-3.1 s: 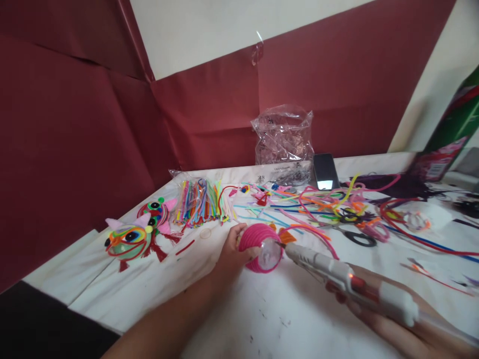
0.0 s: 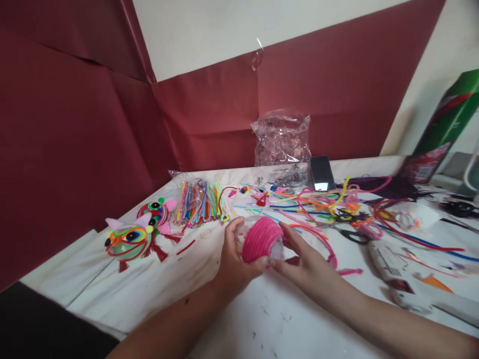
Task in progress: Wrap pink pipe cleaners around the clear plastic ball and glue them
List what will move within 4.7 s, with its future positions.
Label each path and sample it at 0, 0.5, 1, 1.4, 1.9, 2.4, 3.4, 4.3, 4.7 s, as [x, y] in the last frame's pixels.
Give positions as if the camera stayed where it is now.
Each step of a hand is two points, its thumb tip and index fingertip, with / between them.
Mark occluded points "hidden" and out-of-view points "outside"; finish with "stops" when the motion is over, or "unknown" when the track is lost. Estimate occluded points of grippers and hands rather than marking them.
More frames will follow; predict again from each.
clear plastic ball wrapped in pink: [261, 241] [260, 240] [258, 238] [260, 240] [259, 238] [264, 245] [278, 260] [271, 256] [270, 254]
left hand: [266, 257]/[242, 221] [266, 257]/[240, 220] [264, 255]/[239, 221] [264, 257]/[243, 222] [263, 251]/[241, 220] [267, 259]/[249, 223] [277, 269]/[266, 235] [276, 266]/[259, 232] [273, 261]/[258, 232]
right hand: [270, 254]/[274, 221] [268, 251]/[270, 221] [267, 248]/[267, 218] [270, 248]/[270, 219] [267, 247]/[264, 224] [307, 216]/[320, 238] [292, 227]/[284, 231] [294, 254]/[280, 253] [293, 258]/[276, 252]

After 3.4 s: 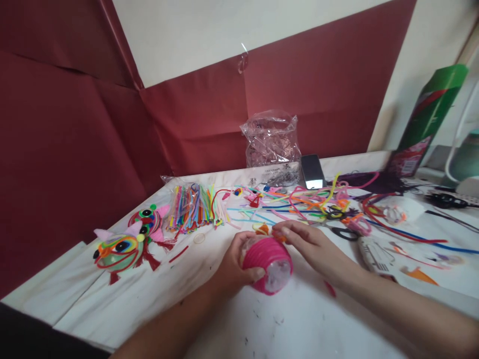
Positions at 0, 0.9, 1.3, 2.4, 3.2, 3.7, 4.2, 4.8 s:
clear plastic ball wrapped in pink: [267, 264] [260, 260] [260, 258] [251, 244] [251, 244] [251, 246] [252, 249] [256, 256]
white hot glue gun: [385, 269] [385, 269] [385, 269] [385, 269] [463, 231] [426, 235] stops
long pink pipe cleaner: [306, 234] [306, 234] [306, 234] [306, 234] [306, 234] [313, 232] [293, 231] [279, 277]
left hand: [265, 274]/[256, 239] [266, 270]/[250, 235] [263, 265]/[249, 235] [248, 239]/[240, 222] [251, 240]/[241, 222] [252, 243]/[242, 226] [251, 248]/[242, 227] [259, 259]/[249, 231]
right hand: [279, 229]/[273, 234] [281, 257]/[268, 257] [282, 261]/[265, 256] [417, 212]/[421, 217] outside [338, 253]/[333, 254] [290, 234]/[293, 239] [272, 246]/[273, 258]

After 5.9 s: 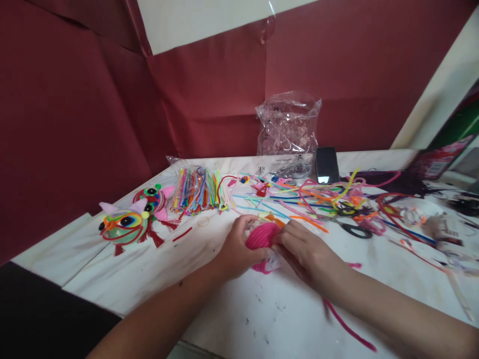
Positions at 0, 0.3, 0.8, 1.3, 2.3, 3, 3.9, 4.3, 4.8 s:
long pink pipe cleaner: [333, 311] [326, 303] [321, 299] [320, 297] [316, 297] [317, 296] [303, 285] [326, 283] [350, 285]
left hand: [274, 253]/[258, 222] [267, 251]/[255, 221] [270, 250]/[256, 220] [270, 247]/[258, 219] [266, 245]/[256, 220] [266, 244]/[255, 219] [266, 247]/[255, 220] [259, 239]/[252, 219] [261, 244]/[254, 221]
right hand: [277, 244]/[275, 253] [282, 244]/[274, 247] [278, 242]/[280, 249] [278, 241]/[281, 249] [285, 248]/[270, 247] [282, 243]/[269, 243] [277, 238]/[286, 246] [284, 230]/[288, 240] [287, 233]/[288, 243]

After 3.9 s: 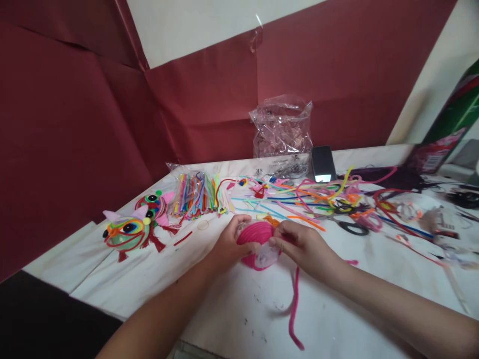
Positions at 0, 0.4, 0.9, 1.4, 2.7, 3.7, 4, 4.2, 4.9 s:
long pink pipe cleaner: [296, 283] [318, 280] [340, 281] [342, 283] [322, 289] [312, 265] [304, 255] [310, 263] [316, 285]
short bent pink pipe cleaner: [350, 262] [350, 262] [350, 262] [350, 262] hidden hidden [300, 294] [310, 202] hidden
left hand: [261, 247]/[251, 222] [254, 240]/[248, 220] [257, 245]/[250, 223] [258, 245]/[250, 223] [263, 244]/[252, 222] [256, 241]/[247, 221] [253, 238]/[246, 220] [256, 242]/[247, 221] [262, 247]/[251, 222]
right hand: [272, 238]/[280, 246] [278, 230]/[282, 240] [280, 233]/[282, 243] [277, 239]/[284, 250] [274, 237]/[280, 245] unknown

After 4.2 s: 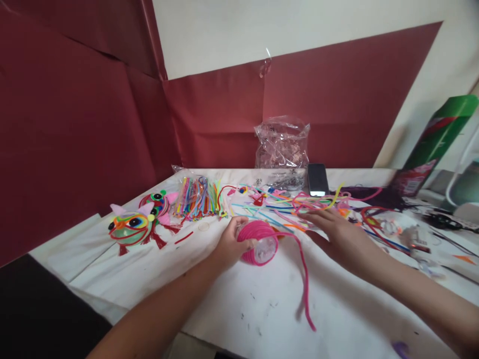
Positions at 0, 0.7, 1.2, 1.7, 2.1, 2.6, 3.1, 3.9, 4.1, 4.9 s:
long pink pipe cleaner: [304, 263] [308, 280] [306, 275] [304, 279] [304, 279] [303, 282] [303, 282] [300, 276] [301, 281] [308, 265]
left hand: [256, 242]/[249, 223] [262, 247]/[252, 224] [253, 230]/[253, 223] [261, 244]/[249, 224] [261, 245]/[249, 222] [259, 241]/[247, 223] [260, 245]/[248, 223] [259, 242]/[247, 221] [263, 245]/[248, 222] [257, 240]/[247, 222]
right hand: [304, 228]/[293, 218] [273, 238]/[270, 245] [272, 239]/[274, 244] [272, 237]/[271, 241] [271, 236]/[272, 243] [272, 237]/[271, 241] [273, 238]/[273, 244] [273, 236]/[272, 241] [271, 238]/[272, 245] [278, 231]/[279, 242]

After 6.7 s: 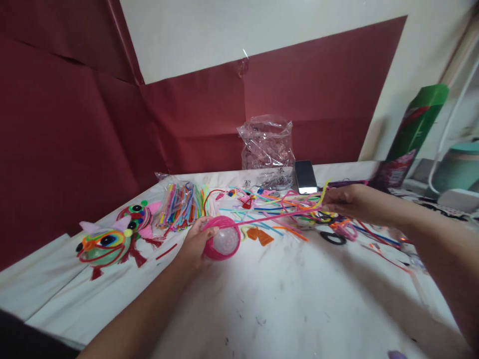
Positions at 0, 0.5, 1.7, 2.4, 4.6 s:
clear plastic ball wrapped in pink: [221, 237] [237, 249] [244, 252] [240, 246] [230, 235]
long pink pipe cleaner: [281, 215] [290, 273] [286, 280] [273, 252] [246, 222]
left hand: [218, 227]/[212, 220] [237, 244]/[227, 227] [240, 245]/[235, 231] [232, 235]/[234, 227] [218, 223]/[225, 221]
right hand: [321, 207]/[335, 215] [269, 231]/[263, 230] [258, 237]/[255, 235] [254, 244]/[252, 235] [260, 248]/[244, 237]

